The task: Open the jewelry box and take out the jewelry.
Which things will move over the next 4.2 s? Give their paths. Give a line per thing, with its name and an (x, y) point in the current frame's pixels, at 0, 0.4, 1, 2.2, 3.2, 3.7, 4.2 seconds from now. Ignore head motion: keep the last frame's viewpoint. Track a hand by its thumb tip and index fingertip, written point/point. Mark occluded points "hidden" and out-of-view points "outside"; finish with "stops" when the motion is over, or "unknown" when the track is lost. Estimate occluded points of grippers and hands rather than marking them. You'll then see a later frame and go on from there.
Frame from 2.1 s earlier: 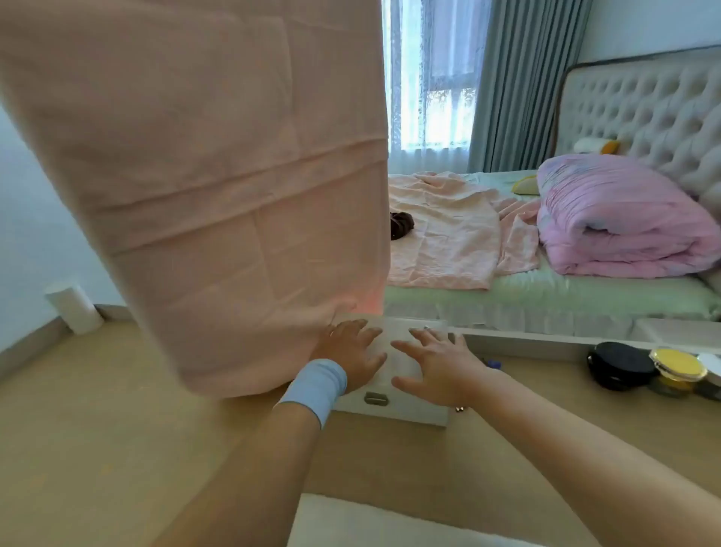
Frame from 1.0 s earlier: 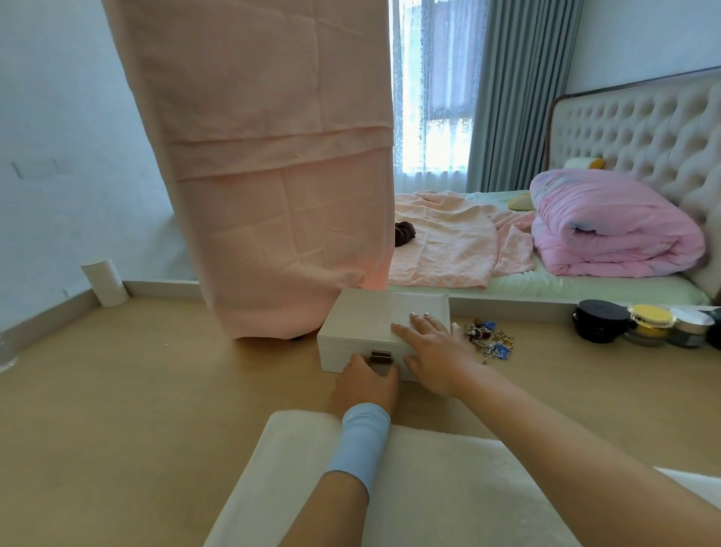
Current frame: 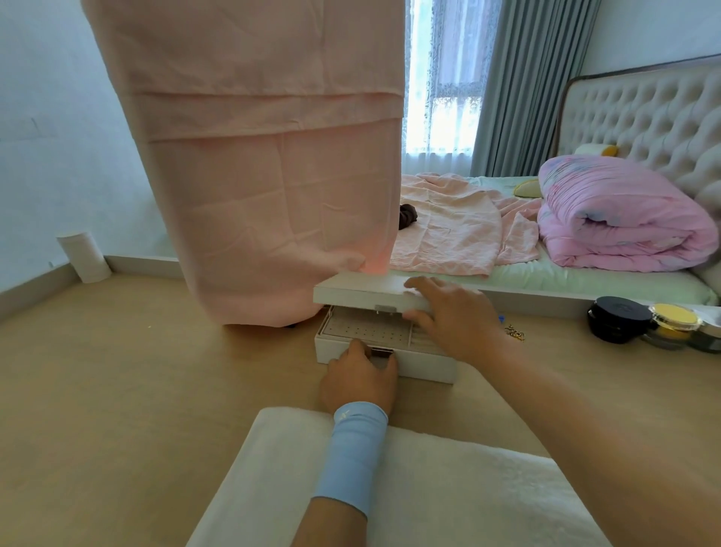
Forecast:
white jewelry box: (385, 341) (396, 338) (393, 323) stops
beige jewelry organizer tray: (381, 330) (381, 330) (381, 330) (381, 330) (401, 335) (406, 315) (416, 379)
left hand: (392, 350)/(372, 355) (382, 284)/(382, 253) (372, 238)/(380, 204) (391, 317)/(379, 287) (377, 296)/(388, 287) (383, 266)/(396, 256) (368, 334)/(381, 310)
right hand: (403, 309)/(407, 283) (420, 279)/(425, 271) (459, 255)/(444, 208) (404, 311)/(405, 289) (417, 291)/(413, 297) (416, 265)/(409, 267) (416, 317)/(409, 313)

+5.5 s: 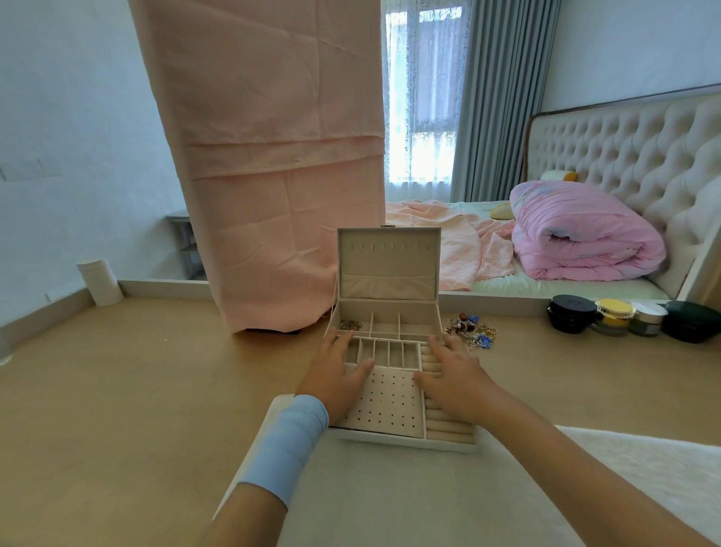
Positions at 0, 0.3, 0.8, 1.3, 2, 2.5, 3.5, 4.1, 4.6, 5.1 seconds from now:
beige jewelry organizer tray: (398, 392) (379, 429) (379, 420) stops
tangled silver charm jewelry bunch: (350, 325) (350, 325) (350, 325) (350, 325) (343, 321) (359, 292) (501, 362) (502, 386) stops
left hand: (370, 357)/(351, 325) (357, 402)/(342, 368) (351, 343)/(344, 320) (331, 312)/(335, 298) (319, 304)/(336, 295) (355, 301)/(353, 276) (502, 348)/(503, 354) (467, 331)/(469, 330) (339, 316)/(358, 310) (335, 308)/(346, 306)
right hand: (414, 370)/(429, 333) (406, 412)/(418, 375) (418, 338)/(419, 347) (364, 315)/(347, 313) (350, 326)/(345, 327) (362, 288)/(356, 285) (513, 353)/(510, 355) (498, 342)/(483, 342) (367, 313)/(361, 312) (352, 319)/(355, 315)

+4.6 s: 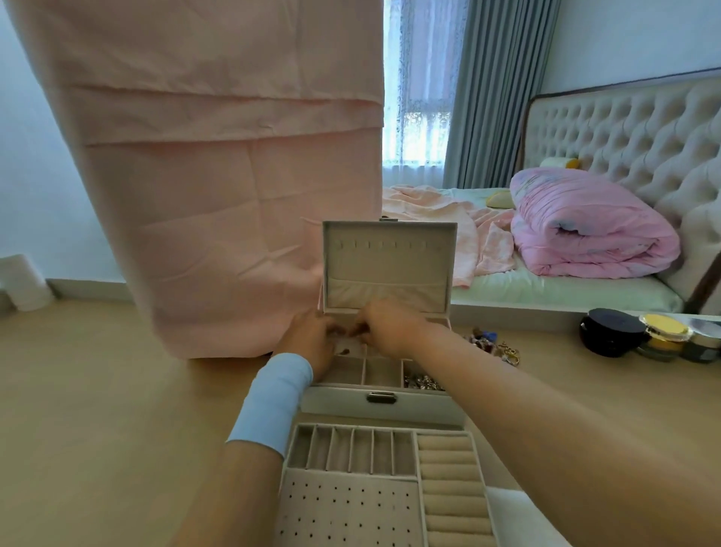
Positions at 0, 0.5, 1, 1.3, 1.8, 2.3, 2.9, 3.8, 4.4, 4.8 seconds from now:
beige jewelry organizer tray: (383, 494) (383, 494) (383, 494) (383, 494) (383, 494) (383, 494) (390, 510) (384, 353) stops
thin chain necklace: (345, 351) (347, 334) (350, 316) (378, 299) (516, 379) hidden hidden hidden hidden hidden
left hand: (324, 338)/(349, 328) (318, 326)/(333, 323) (350, 324)/(352, 302) (368, 295)/(368, 301) (531, 374)/(530, 379) (526, 410)/(531, 401) outside/(336, 440) (368, 386)/(354, 342) (364, 360)/(356, 334) (372, 266)/(359, 227)
right hand: (360, 334)/(352, 331) (340, 337)/(344, 331) (348, 293)/(350, 296) (403, 264)/(402, 271) (547, 367)/(549, 367) (554, 404)/(544, 404) outside/(451, 457) (414, 393)/(417, 344) (409, 362)/(416, 332) (425, 274)/(445, 226)

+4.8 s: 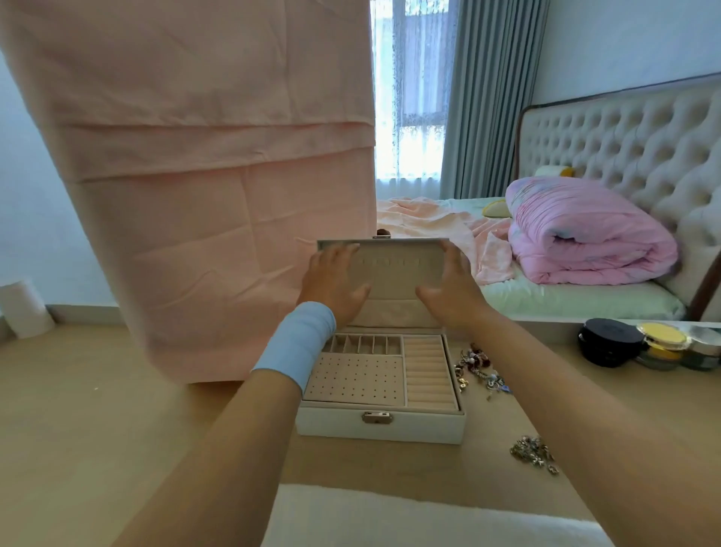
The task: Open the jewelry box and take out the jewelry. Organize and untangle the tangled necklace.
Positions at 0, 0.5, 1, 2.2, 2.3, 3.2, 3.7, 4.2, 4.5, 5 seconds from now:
white jewelry box: (381, 376) (383, 370) (382, 378) (379, 353) (371, 351) stops
left hand: (368, 283)/(354, 244) (364, 275)/(361, 247) (366, 384)/(368, 353) (379, 370)/(380, 330) (412, 360)/(415, 324) (477, 356)/(481, 353) (538, 418)/(547, 422) (527, 426)/(537, 427) (546, 456)/(549, 449) (551, 399)/(562, 404)
right hand: (422, 290)/(440, 241) (449, 269)/(438, 254) (453, 407)/(437, 367) (446, 382)/(436, 342) (483, 372)/(470, 344) (505, 365)/(500, 353) (558, 425)/(553, 422) (555, 454)/(548, 448) (548, 469)/(543, 462) (581, 351)/(573, 354)

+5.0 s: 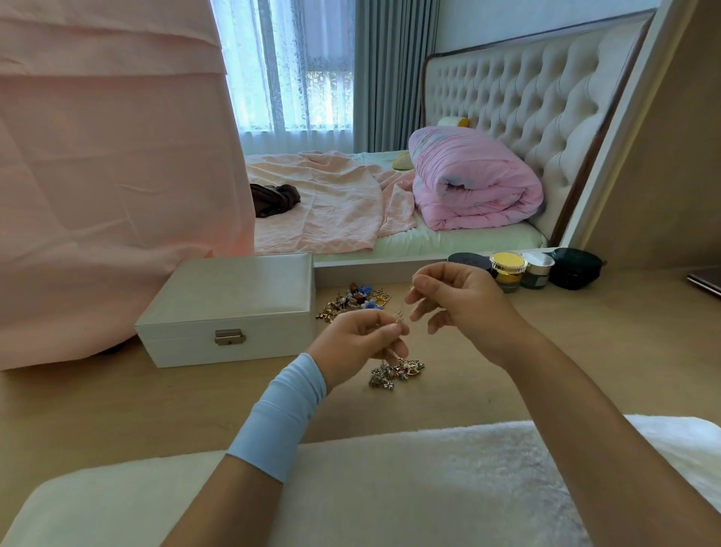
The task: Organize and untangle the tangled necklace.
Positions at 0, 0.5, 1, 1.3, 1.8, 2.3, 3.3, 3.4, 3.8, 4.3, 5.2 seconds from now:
thin chain necklace: (402, 320) (394, 309) (370, 343) (385, 324) (433, 276) (431, 317) (462, 335) (468, 331) (504, 305) (479, 310) (479, 310)
gold pendant necklace: (412, 368) (412, 368) (412, 368) (412, 368) (412, 368) (412, 368) (412, 368) (412, 368) (412, 368) (412, 368) (400, 334)
left hand: (395, 330)/(405, 333) (352, 311)/(360, 322) (332, 325)/(313, 349) (342, 290)/(354, 295) (406, 239)/(408, 247) (360, 289)/(362, 294) (420, 347)/(405, 326) (427, 345)/(408, 324) (457, 325)/(436, 303) (405, 302)/(416, 292) (394, 323)/(402, 321)
right hand: (416, 281)/(411, 285) (441, 272)/(435, 274) (438, 338)/(423, 343) (434, 346)/(420, 357) (418, 314)/(399, 313) (469, 329)/(461, 333) (465, 356)/(467, 320) (470, 351)/(478, 317) (502, 329)/(517, 298) (471, 328)/(456, 305) (402, 320)/(397, 321)

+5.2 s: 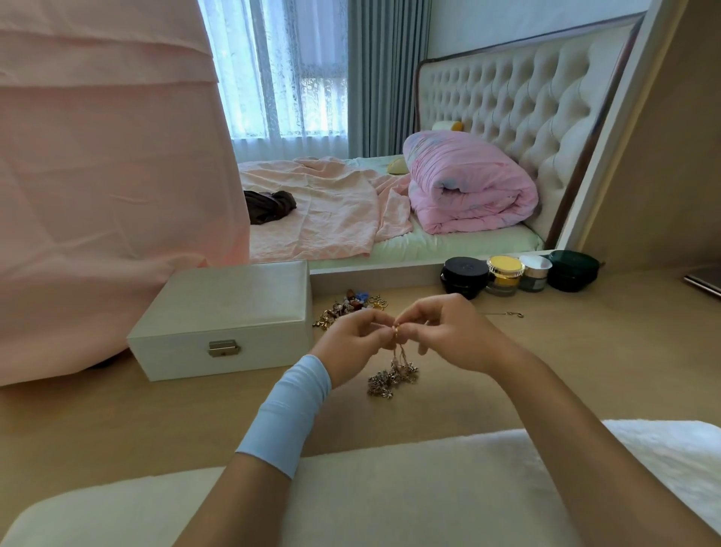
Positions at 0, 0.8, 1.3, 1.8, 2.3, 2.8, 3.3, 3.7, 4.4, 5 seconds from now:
tangled silver charm jewelry bunch: (390, 380) (390, 380) (390, 380) (390, 380) (377, 378) (372, 373) (365, 373) (365, 382) (371, 381) (388, 384)
gold pendant necklace: (398, 342) (401, 311) (394, 327) (397, 405) (385, 430) (393, 423) (401, 417) (382, 426) (410, 414) (410, 414)
left hand: (391, 330)/(399, 328) (384, 323)/(383, 341) (364, 341)/(365, 348) (379, 406)/(382, 408) (366, 406)/(371, 364) (380, 422)/(392, 388) (375, 422)/(382, 379) (369, 410)/(369, 361) (366, 427)/(374, 380) (416, 356)/(415, 351)
right hand: (400, 328)/(395, 329) (411, 282)/(404, 287) (402, 305)/(400, 315) (418, 419)/(422, 417) (395, 403)/(377, 374) (376, 406)/(371, 361) (383, 408)/(375, 366) (377, 406)/(367, 366) (434, 371)/(421, 332) (424, 354)/(417, 357)

